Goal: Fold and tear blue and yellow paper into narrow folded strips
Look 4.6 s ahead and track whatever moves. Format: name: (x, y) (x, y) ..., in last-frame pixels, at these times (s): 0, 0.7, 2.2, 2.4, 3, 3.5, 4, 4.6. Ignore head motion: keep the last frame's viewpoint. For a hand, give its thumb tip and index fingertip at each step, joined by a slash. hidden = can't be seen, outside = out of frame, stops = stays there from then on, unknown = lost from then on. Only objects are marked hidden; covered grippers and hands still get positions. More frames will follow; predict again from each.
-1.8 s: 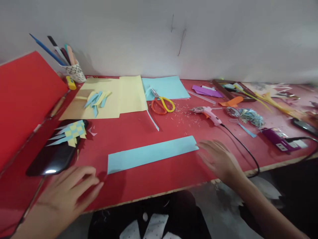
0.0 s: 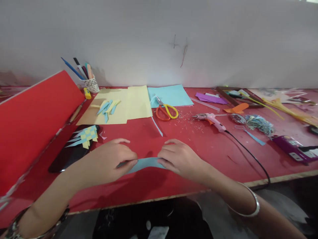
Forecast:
wide light blue paper strip: (147, 163) (148, 160) (118, 160) (141, 168) (150, 168) (166, 159) (151, 166) (139, 163)
left hand: (136, 157)/(130, 167) (110, 148)/(106, 154) (116, 149)/(111, 158) (138, 158)/(131, 168) (143, 158)/(138, 167) (95, 156)/(103, 156) (149, 159)/(142, 166) (130, 157)/(124, 167)
right hand: (155, 159)/(160, 164) (169, 156)/(178, 164) (191, 142)/(192, 148) (175, 148)/(168, 144) (159, 159)/(165, 166) (174, 154)/(176, 161) (162, 153)/(161, 157) (183, 148)/(182, 153)

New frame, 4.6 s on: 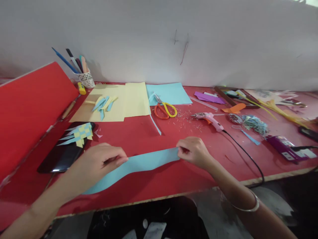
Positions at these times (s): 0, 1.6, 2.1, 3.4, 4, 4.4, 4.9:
wide light blue paper strip: (137, 163) (173, 138) (143, 147) (153, 150) (149, 145) (151, 137) (147, 151)
left hand: (128, 157)/(121, 167) (106, 145)/(108, 148) (123, 111)/(135, 99) (137, 119)/(132, 114) (138, 122)/(134, 118) (123, 118)/(121, 112) unknown
right hand: (182, 147)/(181, 153) (180, 136)/(179, 142) (147, 144)/(151, 149) (140, 139)/(145, 140) (143, 137)/(145, 139) (153, 139)/(158, 141) (164, 142)/(161, 142)

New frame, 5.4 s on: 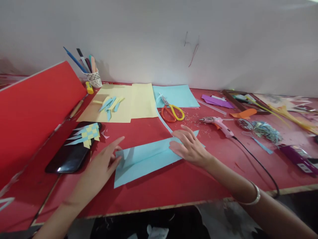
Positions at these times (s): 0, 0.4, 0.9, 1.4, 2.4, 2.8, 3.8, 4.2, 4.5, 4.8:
wide light blue paper strip: (155, 157) (155, 157) (154, 158) (155, 158) (153, 153) (151, 153) stops
left hand: (120, 154)/(122, 138) (124, 157)/(131, 147) (138, 174)/(143, 177) (137, 170)/(143, 175) (136, 165)/(127, 174) (135, 164)/(127, 174) (120, 165)/(117, 171) (155, 180)/(159, 162) (162, 189)/(160, 161) (161, 191)/(160, 161)
right hand: (172, 146)/(168, 145) (170, 166)/(166, 160) (178, 164)/(174, 165) (192, 158)/(185, 160) (165, 154)/(170, 156) (168, 151)/(173, 158) (168, 152)/(173, 158) (166, 153)/(173, 158) (170, 152)/(176, 155) (180, 147)/(187, 152)

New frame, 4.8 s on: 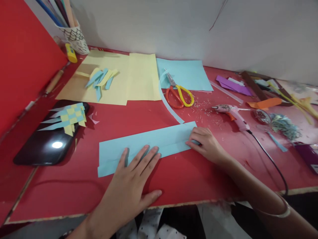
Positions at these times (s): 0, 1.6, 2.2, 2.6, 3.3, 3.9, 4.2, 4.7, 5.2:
left hand: (160, 189)/(161, 156) (106, 201)/(106, 179) (144, 192)/(152, 159) (143, 194)/(152, 161) (142, 193)/(152, 161) (128, 197)/(138, 164) (106, 204)/(115, 170) (120, 209)/(126, 172) (113, 210)/(121, 173)
right hand: (186, 140)/(193, 146) (189, 138)/(196, 145) (190, 137)/(194, 143) (171, 148)/(177, 148) (167, 145)/(174, 150) (169, 142)/(175, 147) (186, 136)/(191, 141) (179, 150)/(166, 141) (156, 198)/(150, 161)

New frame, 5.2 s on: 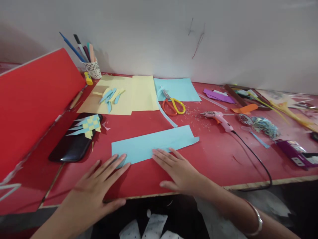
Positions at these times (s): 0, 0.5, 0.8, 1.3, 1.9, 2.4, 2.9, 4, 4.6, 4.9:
wide light blue paper strip: (154, 144) (154, 145) (155, 144) (157, 146) (157, 145) (155, 152) (155, 146) (154, 145) (159, 143) (161, 143)
left hand: (123, 199)/(129, 164) (103, 192)/(115, 169) (129, 168)/(130, 158) (149, 159)/(145, 157) (141, 163)/(147, 162) (141, 167)/(140, 172) (142, 165)/(132, 174) (132, 165)/(123, 175) (132, 167)/(127, 171) (134, 167)/(127, 176)
right hand: (158, 186)/(151, 157) (198, 159)/(192, 142) (196, 152)/(189, 141) (175, 151)/(168, 152) (169, 157)/(165, 158) (162, 162)/(162, 165) (160, 155)/(163, 161) (160, 152)/(166, 159) (154, 158)/(156, 162) (151, 160)/(155, 165)

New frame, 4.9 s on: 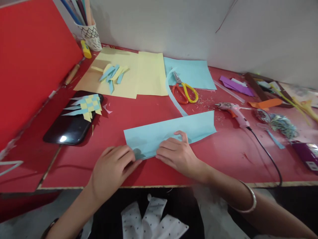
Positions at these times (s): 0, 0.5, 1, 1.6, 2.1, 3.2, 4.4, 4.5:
left hand: (139, 157)/(131, 165) (136, 155)/(129, 162) (135, 157)/(127, 162) (135, 156)/(126, 162) (134, 157)/(126, 162) (133, 155)/(126, 161) (168, 179)/(169, 150) (167, 179)/(169, 150)
right hand: (158, 151)/(161, 156) (156, 148)/(161, 155) (167, 146)/(172, 150) (183, 139)/(187, 145) (195, 136)/(197, 142) (207, 133)/(210, 137) (209, 132)/(213, 137) (212, 131)/(214, 137)

